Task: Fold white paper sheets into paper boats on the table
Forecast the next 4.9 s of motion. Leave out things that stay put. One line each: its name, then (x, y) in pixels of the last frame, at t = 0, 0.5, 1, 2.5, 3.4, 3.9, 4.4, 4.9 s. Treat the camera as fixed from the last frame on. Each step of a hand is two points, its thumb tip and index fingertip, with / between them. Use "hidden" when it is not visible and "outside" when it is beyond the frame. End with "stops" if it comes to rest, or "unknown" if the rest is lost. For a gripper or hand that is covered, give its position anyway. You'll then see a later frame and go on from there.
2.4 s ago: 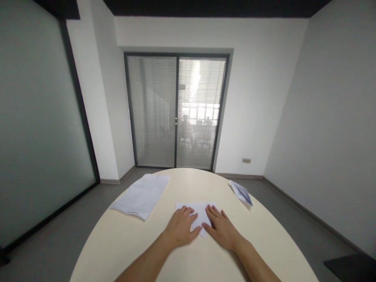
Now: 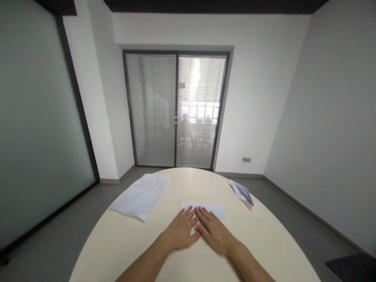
folded white paper sheet: (203, 214) (202, 215) (201, 215) (204, 207) (200, 214) (200, 215) (195, 209) (194, 209)
left hand: (201, 233)/(202, 214) (200, 231)/(195, 210) (199, 231)/(194, 210) (189, 208)/(192, 209) (187, 211)/(186, 209) (188, 223)/(194, 222) (191, 225)/(197, 218) (195, 225)/(198, 219)
right hand: (199, 225)/(196, 209) (202, 224)/(206, 207) (202, 237)/(203, 209) (220, 209)/(217, 212) (217, 211)/(213, 203) (211, 215)/(207, 210) (203, 227)/(199, 216) (202, 230)/(199, 219)

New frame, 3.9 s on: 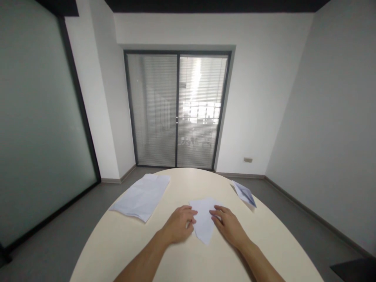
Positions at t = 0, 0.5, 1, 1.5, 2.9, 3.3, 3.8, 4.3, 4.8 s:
folded white paper sheet: (203, 217) (197, 211) (196, 211) (194, 209) (193, 210) stops
left hand: (191, 225)/(197, 224) (193, 227)/(199, 220) (197, 227)/(201, 221) (198, 225)/(201, 223) (198, 222)/(198, 225) (197, 223)/(197, 223) (199, 229)/(202, 228) (200, 230)/(204, 230) (199, 229)/(204, 226)
right hand: (213, 217)/(210, 212) (205, 229)/(202, 217) (205, 232)/(202, 221) (204, 235)/(202, 223) (206, 235)/(202, 224) (208, 236)/(202, 225) (207, 230)/(203, 227) (207, 223)/(203, 223) (209, 222)/(204, 218)

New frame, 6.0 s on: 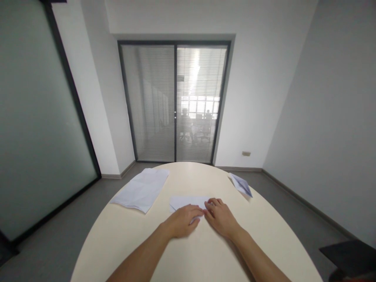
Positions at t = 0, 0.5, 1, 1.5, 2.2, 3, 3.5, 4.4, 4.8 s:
folded white paper sheet: (194, 204) (204, 203) (206, 205) (207, 204) (205, 205) (203, 206) (203, 209) stops
left hand: (199, 219)/(206, 216) (194, 211)/(199, 211) (188, 215)/(193, 210) (192, 214)/(194, 213) (192, 208)/(193, 210) (185, 202)/(187, 205) (185, 201)/(186, 203) (183, 202)/(184, 191) (182, 203)/(186, 191)
right hand: (206, 210)/(204, 208) (210, 209)/(218, 198) (213, 211)/(219, 198) (213, 211)/(218, 197) (211, 212)/(217, 197) (214, 204)/(214, 205) (221, 205)/(220, 201) (221, 206)/(220, 203) (221, 208)/(215, 197)

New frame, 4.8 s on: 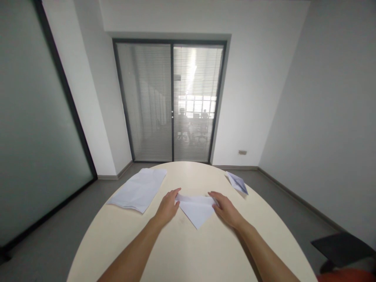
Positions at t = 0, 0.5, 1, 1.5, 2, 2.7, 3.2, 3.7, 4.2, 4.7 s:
folded white paper sheet: (197, 210) (198, 214) (199, 216) (197, 214) (196, 212) (197, 208) (196, 206) (196, 206) (195, 204) (194, 203)
left hand: (177, 202)/(181, 190) (177, 204)/(183, 204) (179, 206)/(185, 208) (184, 206)/(185, 207) (192, 215)/(194, 207) (197, 221)/(195, 204) (192, 215)/(195, 205) (189, 215)/(193, 204) (190, 209)/(192, 204) (192, 212)/(191, 203)
right hand: (215, 206)/(209, 195) (218, 208)/(212, 206) (218, 209)/(208, 209) (212, 213)/(207, 214) (203, 210)/(197, 209) (207, 209)/(205, 214) (207, 207)/(205, 211) (209, 211)/(205, 209) (207, 217)/(203, 208) (211, 203)/(206, 202)

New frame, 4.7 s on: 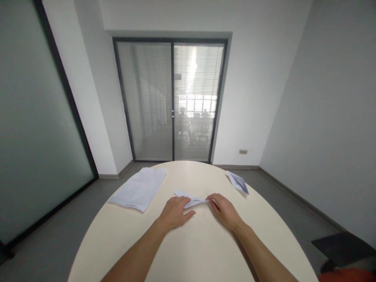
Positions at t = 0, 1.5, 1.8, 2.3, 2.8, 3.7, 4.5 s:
folded white paper sheet: (194, 202) (196, 205) (200, 211) (195, 205) (193, 204) (191, 203) (191, 201)
left hand: (193, 211)/(191, 202) (189, 207)/(191, 210) (192, 217)/(200, 209) (189, 214)/(198, 210) (192, 215)/(197, 208) (193, 216)/(197, 209) (193, 215)/(200, 215)
right hand: (211, 202)/(206, 202) (208, 204)/(207, 203) (208, 206)/(206, 199) (203, 213)/(199, 210) (200, 221)/(197, 212) (204, 210)/(200, 211) (203, 212)/(202, 214)

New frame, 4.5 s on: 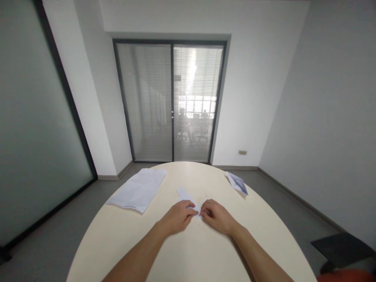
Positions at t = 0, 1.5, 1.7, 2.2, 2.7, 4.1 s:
folded white paper sheet: (190, 202) (193, 203) (197, 207) (199, 210) (197, 203) (199, 200)
left hand: (192, 215)/(200, 215) (199, 222)/(199, 224) (199, 226)/(198, 228) (198, 225)/(196, 213) (192, 209)/(190, 208) (186, 206)/(187, 209)
right hand: (203, 213)/(202, 214) (206, 220)/(202, 214) (205, 220)/(202, 219) (207, 216)/(203, 217) (202, 217)/(196, 214) (215, 203)/(214, 199)

